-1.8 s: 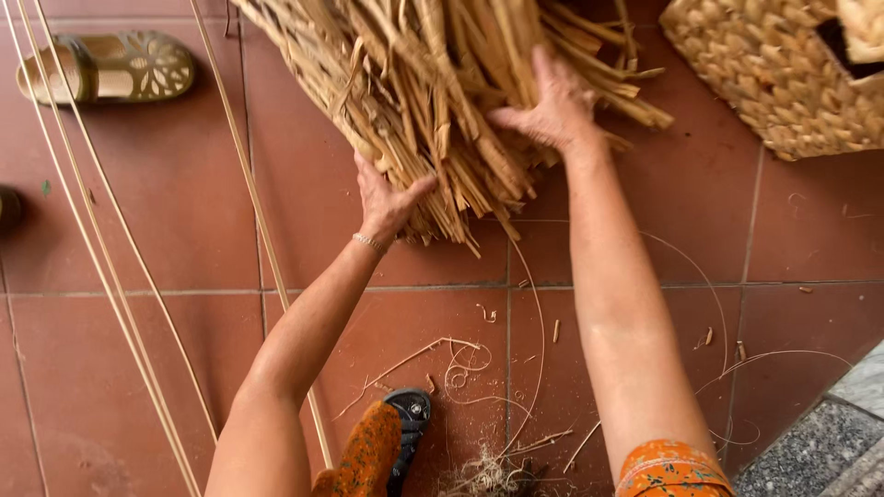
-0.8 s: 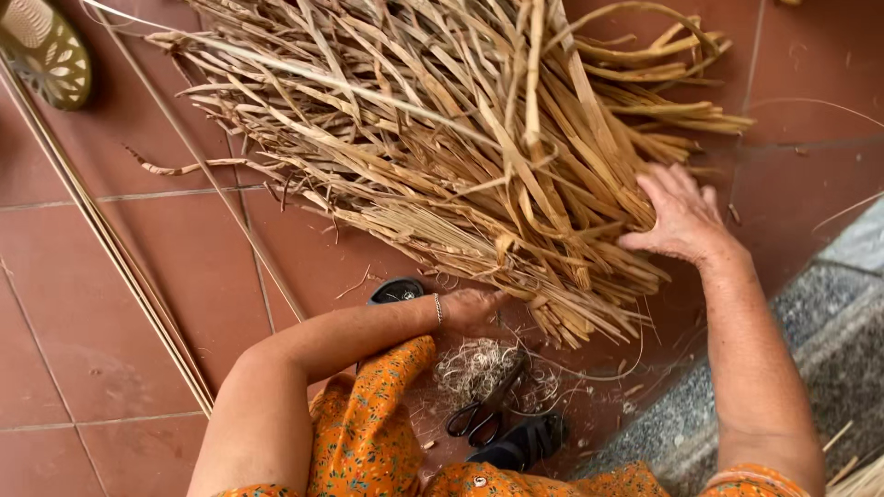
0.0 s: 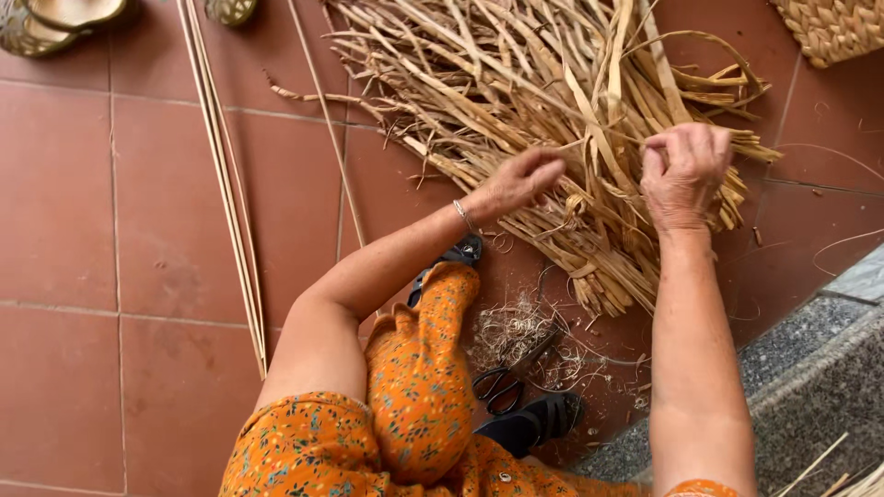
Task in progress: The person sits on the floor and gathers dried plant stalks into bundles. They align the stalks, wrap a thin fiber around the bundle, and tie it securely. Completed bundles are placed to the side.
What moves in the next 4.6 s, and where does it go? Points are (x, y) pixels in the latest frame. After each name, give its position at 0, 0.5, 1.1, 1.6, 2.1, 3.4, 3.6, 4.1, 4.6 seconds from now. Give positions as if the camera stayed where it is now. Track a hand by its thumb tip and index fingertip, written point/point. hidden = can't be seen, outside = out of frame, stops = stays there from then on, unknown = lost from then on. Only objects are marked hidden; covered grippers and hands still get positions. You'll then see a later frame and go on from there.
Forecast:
bundle of thin pale sticks: hidden hidden (517, 144) (517, 144) (572, 138) (728, 236) (733, 247) (763, 268) (764, 270)
long thin curved fiber: (587, 138) (394, 79) (284, 184) (289, 178) stops
dried stalk binding strip: hidden hidden (573, 155) (573, 155) (573, 155) (681, 255) (681, 254) (708, 272) (705, 269)
left hand: (559, 164)/(559, 153) (390, 83)/(387, 66) (319, 217)/(292, 199) (498, 171)/(505, 165) (543, 187)/(549, 182) (750, 352)/(747, 269) (750, 340)/(749, 287) (762, 283)/(734, 281) (776, 336)/(773, 311)
right hand: (658, 142)/(654, 149) (534, 204)/(539, 186) (593, 169)/(637, 133) (653, 148)/(667, 134) (622, 181)/(630, 181) (721, 344)/(710, 331) (718, 348)/(698, 337) (763, 363)/(731, 366) (745, 356)/(716, 347)

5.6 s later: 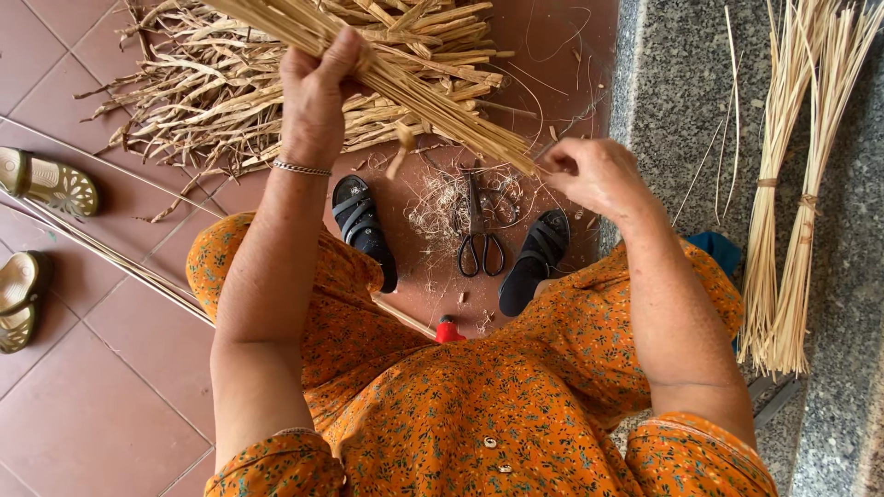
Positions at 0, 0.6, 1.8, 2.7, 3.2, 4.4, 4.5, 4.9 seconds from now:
bundle of thin pale sticks: (373, 72) (403, 58) (440, 65) (484, 54) (441, 64) (527, 46) (493, 50) (415, 76)
dried stalk binding strip: (401, 145) (450, 94) (493, 98) (506, 92) (483, 103) (577, 125) (549, 100) (456, 168)
left hand: (348, 29)/(349, 52) (450, 115)/(447, 102) (472, 137)/(468, 134) (476, 149)/(460, 147) (474, 119)/(467, 122) (422, 154)/(424, 138) (459, 150)/(456, 126) (475, 110)/(471, 117)
right hand: (549, 181)/(552, 164) (496, 140)/(492, 140) (532, 128)/(530, 129) (546, 117)/(544, 127) (522, 132)/(525, 131) (616, 105)/(608, 123) (598, 112)/(594, 131) (534, 144)/(532, 124)

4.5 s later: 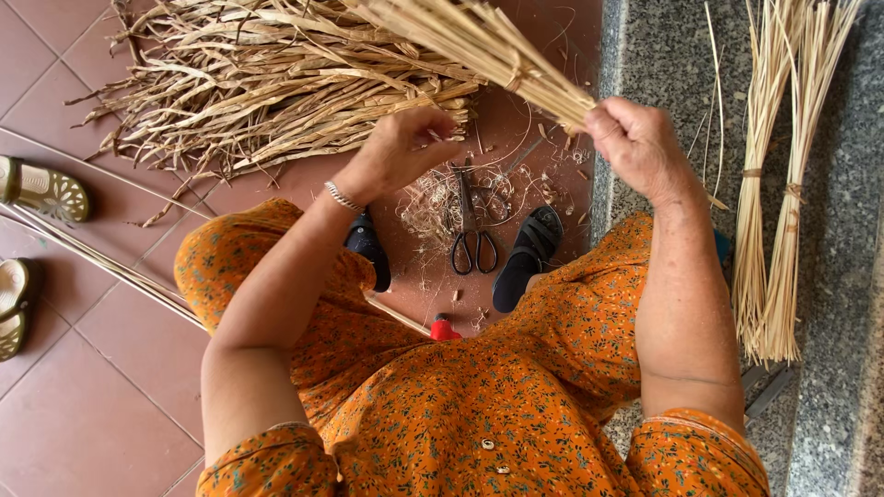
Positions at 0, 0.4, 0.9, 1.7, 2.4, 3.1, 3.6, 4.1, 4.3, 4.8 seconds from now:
bundle of thin pale sticks: (490, 52) (415, 76) (431, 69) (461, 84) (404, 74) (378, 59) (369, 45) (368, 48) (378, 45) (405, 51)
dried stalk binding strip: (546, 104) (452, 170) (517, 158) (515, 180) (488, 171) (447, 134) (447, 134) (447, 134) hidden hidden
left hand: (457, 152)/(454, 128) (472, 112)/(468, 119) (435, 89)/(430, 94) (327, 50)/(316, 48) (461, 86)/(474, 58) (365, 13)/(397, 18) (383, 10)/(397, 9) (405, 32)/(424, 2) (444, 48)/(466, 24) (472, 69)/(504, 56)
right hand: (594, 115)/(589, 133) (530, 146)/(529, 126) (540, 129)/(539, 128) (583, 142)/(579, 141) (520, 139)/(517, 150) (532, 126)/(513, 136) (619, 85)/(545, 68) (601, 78)/(531, 66) (586, 77)/(521, 66) (510, 124)/(511, 125)

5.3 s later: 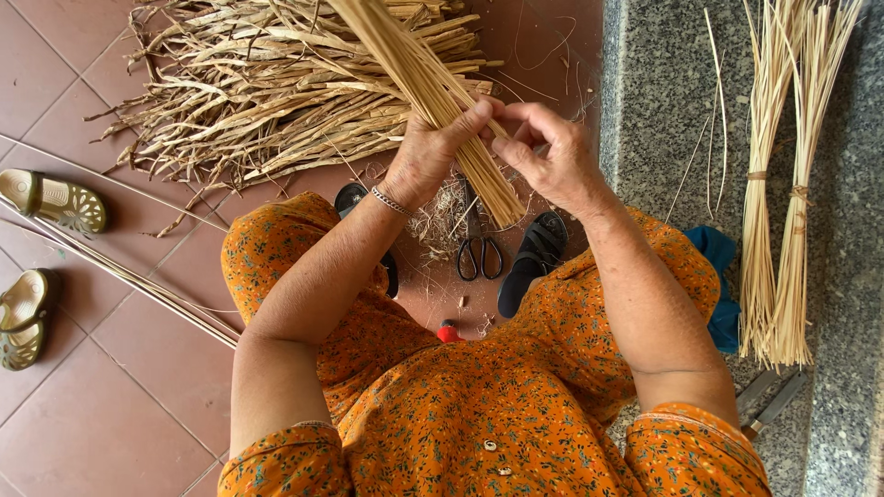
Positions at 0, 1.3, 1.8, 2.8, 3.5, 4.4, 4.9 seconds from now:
bundle of thin pale sticks: (414, 76) (439, 84) (454, 78) (484, 81) (466, 74) (499, 45) (557, 72)
small bunch of short sticks: (467, 99) (527, 99) (563, 104) (566, 100) (697, 111) stops
left hand: (485, 111)/(487, 109) (487, 119)/(500, 123) (497, 111)/(512, 95) (523, 132)/(525, 130) (492, 104)/(497, 110) (508, 122)/(517, 127) (517, 181)/(507, 184)
right hand: (500, 141)/(503, 123) (527, 145)/(515, 138) (541, 150)/(529, 147) (527, 163)/(522, 157) (651, 149)/(684, 136) (560, 103)/(531, 98) (571, 97)/(581, 92)

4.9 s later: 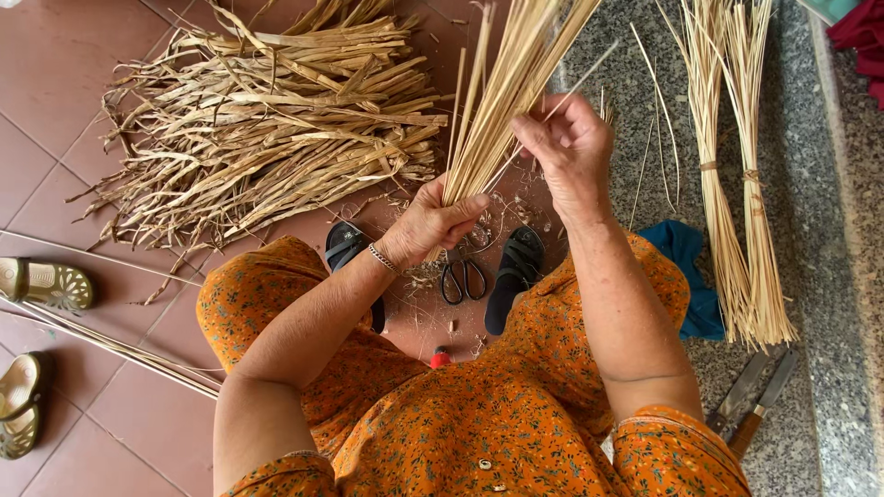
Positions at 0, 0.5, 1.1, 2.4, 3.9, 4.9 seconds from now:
bundle of thin pale sticks: (504, 97) (466, 98) (519, 91) (481, 105) (507, 117) (491, 111)
single thin pale stick: hidden hidden hidden hidden (610, 102) (593, 141)
left hand: (484, 199)/(476, 203) (457, 176)/(465, 185) (475, 195)/(476, 198) (422, 196)/(424, 199) (454, 211)/(459, 210) (441, 206)/(448, 208)
right hand: (520, 117)/(529, 111) (540, 137)/(541, 134) (543, 130)/(548, 120) (527, 161)/(536, 125) (581, 114)/(587, 103) (702, 105)/(702, 107)

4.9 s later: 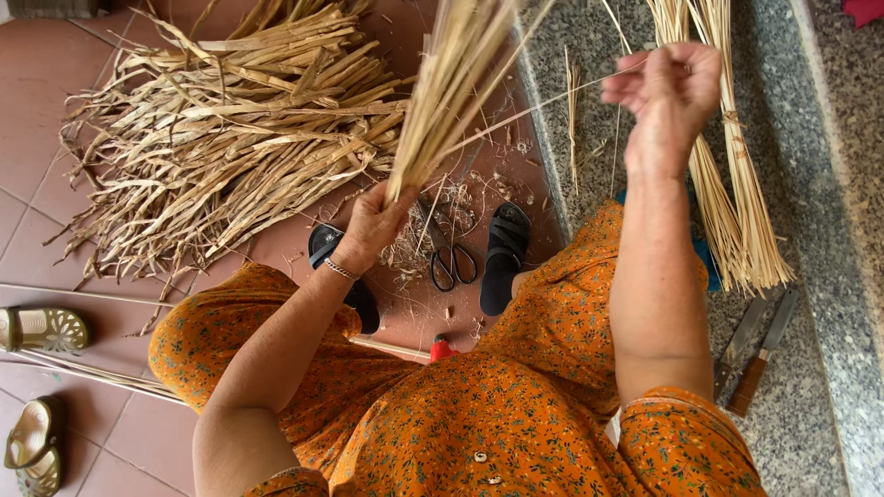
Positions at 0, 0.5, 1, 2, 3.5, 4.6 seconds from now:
bundle of thin pale sticks: (445, 83) (442, 87) (458, 83) (497, 37) (382, 42) (371, 37)
single thin pale stick: (552, 99) (589, 113) (622, 124) stops
small bunch of thin pale sticks: hidden hidden hidden hidden (499, 93) (473, 120)
left hand: (410, 193)/(419, 193) (405, 188)/(415, 197) (431, 183)/(443, 192) (462, 153)/(436, 114) (414, 125)/(429, 139) (430, 110)/(426, 103)

